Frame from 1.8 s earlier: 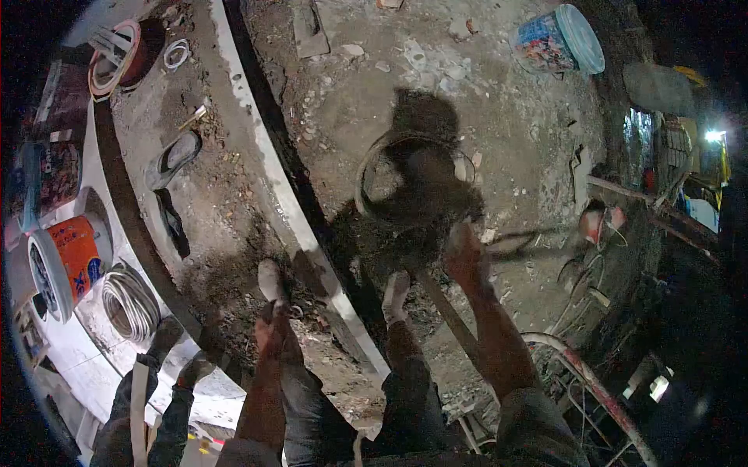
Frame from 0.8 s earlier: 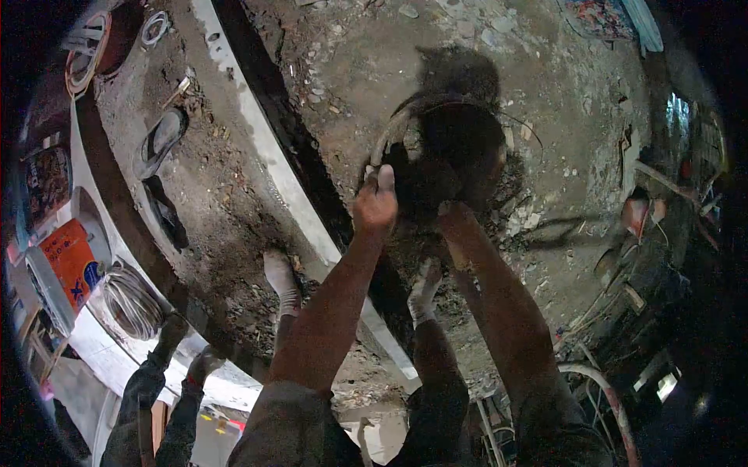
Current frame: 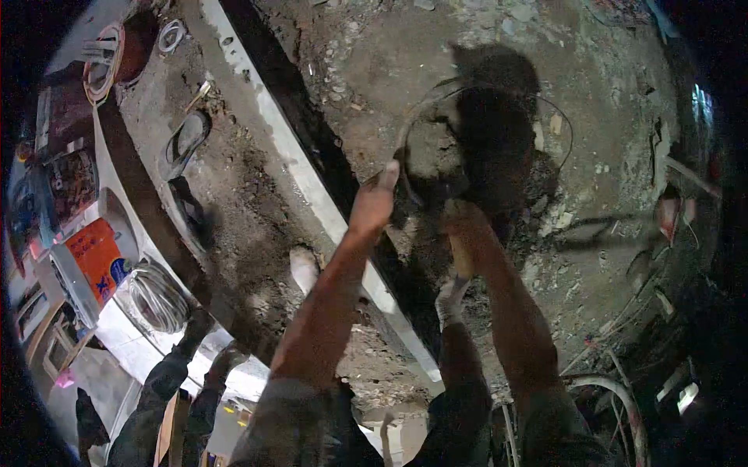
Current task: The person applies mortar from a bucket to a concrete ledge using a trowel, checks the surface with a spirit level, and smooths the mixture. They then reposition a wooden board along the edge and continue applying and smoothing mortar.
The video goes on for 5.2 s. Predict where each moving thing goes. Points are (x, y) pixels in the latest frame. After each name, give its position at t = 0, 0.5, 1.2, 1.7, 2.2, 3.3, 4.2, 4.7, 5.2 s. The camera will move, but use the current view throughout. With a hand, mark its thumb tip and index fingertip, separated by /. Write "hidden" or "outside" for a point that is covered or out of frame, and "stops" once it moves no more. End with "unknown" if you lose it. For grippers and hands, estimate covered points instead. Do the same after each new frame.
mortar trowel with wooden handle: (446, 193) (451, 211) (324, 158) (357, 163) (358, 180) (308, 119) (345, 162) (348, 194) (324, 144)
left hand: (393, 165)/(387, 175) (316, 199)/(295, 167) (297, 196)/(291, 166) (300, 197)/(292, 164) (303, 201)/(291, 165) (299, 200)/(292, 165) (310, 198)/(290, 164) stops
right hand: (442, 226)/(443, 217) (449, 253)/(460, 233) (319, 210)/(328, 191) (349, 225)/(357, 202) (362, 197)/(364, 175) (330, 141)/(337, 140) (351, 191)/(357, 198) (364, 222)/(369, 214) (338, 156)/(342, 156)

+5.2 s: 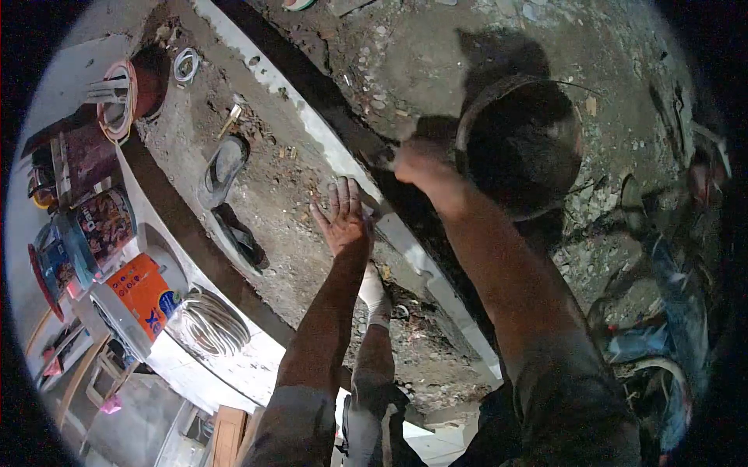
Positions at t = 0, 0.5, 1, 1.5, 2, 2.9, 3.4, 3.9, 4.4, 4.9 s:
mortar trowel with wooden handle: (380, 155) (438, 231) (434, 220) (444, 231) (448, 256) (480, 278) (566, 150) (545, 144) (557, 182) (517, 161)
left hand: (374, 215)/(351, 181) (379, 212)/(353, 181) (381, 210)/(353, 180) (385, 210)/(352, 180) (383, 210)/(353, 179) (371, 212)/(356, 182) (445, 187)/(432, 177) (460, 183)/(447, 198) (453, 184)/(443, 194) (452, 183)/(440, 191)
right hand: (396, 166)/(400, 166) (456, 254)/(458, 240) (451, 227)/(448, 207) (459, 246)/(458, 223) (468, 275)/(465, 259) (516, 306)/(518, 280) (578, 161)/(579, 151) (533, 163)/(531, 151) (570, 202)/(569, 189) (533, 194)/(535, 184)

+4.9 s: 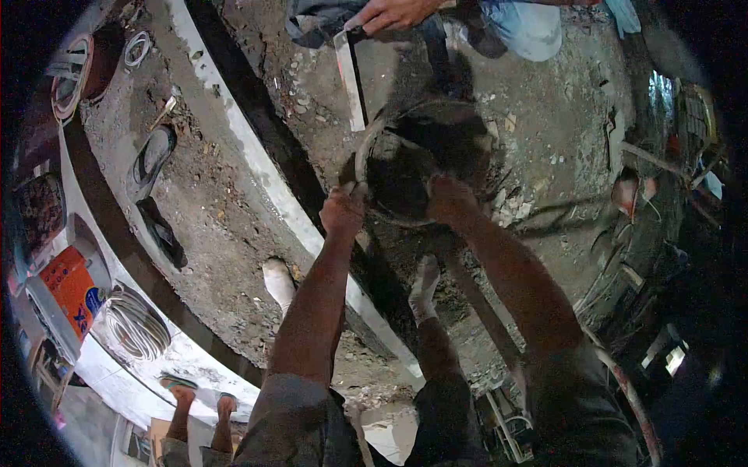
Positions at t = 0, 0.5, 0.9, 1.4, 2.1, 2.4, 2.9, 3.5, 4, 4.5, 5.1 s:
mortar trowel with wooden handle: (423, 167) (398, 195) (406, 194) (418, 285) (403, 282) (389, 290) (369, 273) (388, 309) (371, 281) (405, 317) (410, 308)
left hand: (359, 185)/(349, 193) (362, 188)/(342, 198) (325, 201)/(309, 188) (318, 251)/(296, 216) (317, 251)/(295, 216) (316, 255)/(295, 217) (316, 251)/(295, 217) (315, 252)/(295, 217) (317, 252)/(297, 217) (316, 249)/(296, 214) (315, 245)/(294, 215)
right hand: (436, 197)/(439, 188) (404, 218)/(407, 204) (414, 226)/(415, 208) (422, 321)/(425, 305) (388, 328)/(391, 322) (395, 316)/(395, 318) (381, 301)/(387, 305) (400, 336)/(406, 335) (391, 297)/(389, 289) (420, 335)/(418, 329) (442, 324)/(435, 318)

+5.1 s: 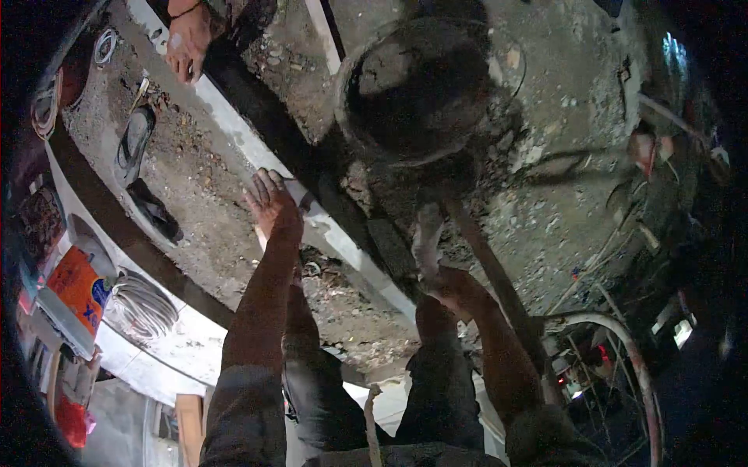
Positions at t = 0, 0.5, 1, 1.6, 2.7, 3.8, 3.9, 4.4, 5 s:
mortar trowel with wooden handle: (403, 263) (448, 58) (429, 108) (409, 143) (385, 128) (411, 275) (395, 275) (386, 273) (417, 304)
round black mortar bucket: (414, 91) (414, 91) (421, 101) (418, 103) (391, 112) stops
left hand: (298, 200)/(271, 170) (319, 159)/(289, 141) (344, 115)/(332, 132) (339, 119)/(337, 132) (273, 198)/(275, 193) (330, 258)/(316, 229) (343, 264)/(327, 235) (342, 247)/(326, 224) (343, 250)/(327, 227)
right hand: (440, 281)/(433, 274) (472, 79)/(477, 79) (462, 120)/(464, 113) (409, 187)/(415, 170) (382, 167)/(384, 156) (404, 306)/(413, 286) (392, 296)/(399, 280) (374, 289)/(377, 284) (404, 328)/(415, 311)

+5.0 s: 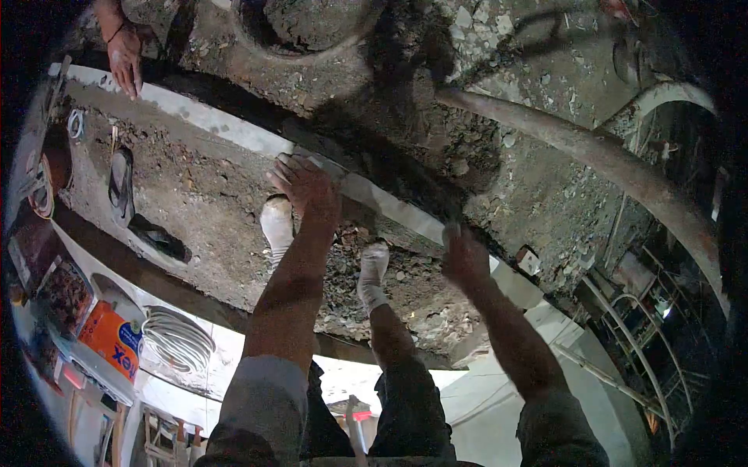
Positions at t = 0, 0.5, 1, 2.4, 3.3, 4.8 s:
mortar trowel with wooden handle: (450, 216) (433, 208) (454, 229) (474, 225) (438, 213) (352, 194)
left hand: (326, 178)/(297, 157) (328, 176)/(298, 157) (324, 175)/(296, 159) (327, 180)/(299, 158) (327, 179)/(298, 156) (309, 179)/(292, 157)
right hand: (447, 256)/(450, 225) (438, 234)/(439, 223) (459, 267)/(458, 248) (486, 253)/(485, 241) (442, 240)/(445, 224) (375, 246)/(374, 228)

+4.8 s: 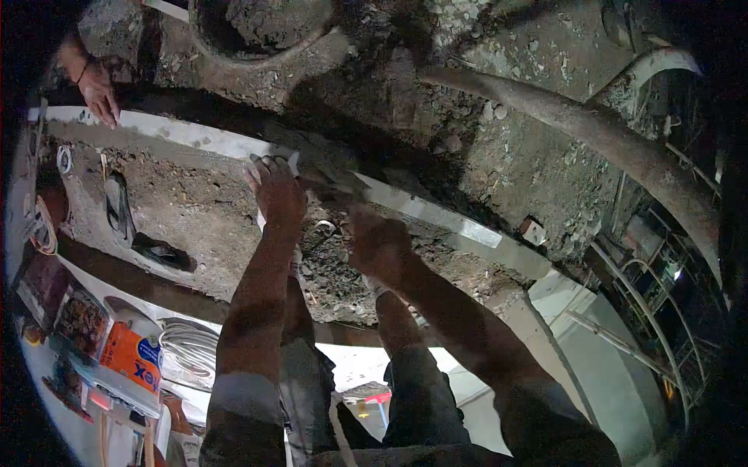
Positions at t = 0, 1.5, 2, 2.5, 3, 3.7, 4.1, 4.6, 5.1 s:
mortar trowel with wooden handle: (339, 189) (464, 210) (442, 200) (341, 163) (330, 147) (369, 163) (270, 134) (255, 120) (422, 183)
left hand: (295, 179)/(275, 159) (292, 177)/(278, 171) (297, 177)/(277, 159) (288, 183)/(275, 159) (287, 188)/(274, 162) (278, 188)/(270, 164) (276, 193)/(273, 176) (246, 255)/(237, 242) (321, 257)/(317, 246)
right hand: (367, 239)/(365, 221) (469, 239)/(479, 240) (466, 218)/(469, 211) (381, 177)/(382, 168) (357, 164)/(369, 150) (412, 165)/(411, 160) (306, 144)/(311, 128) (283, 111)/(284, 97) (459, 184)/(445, 167)

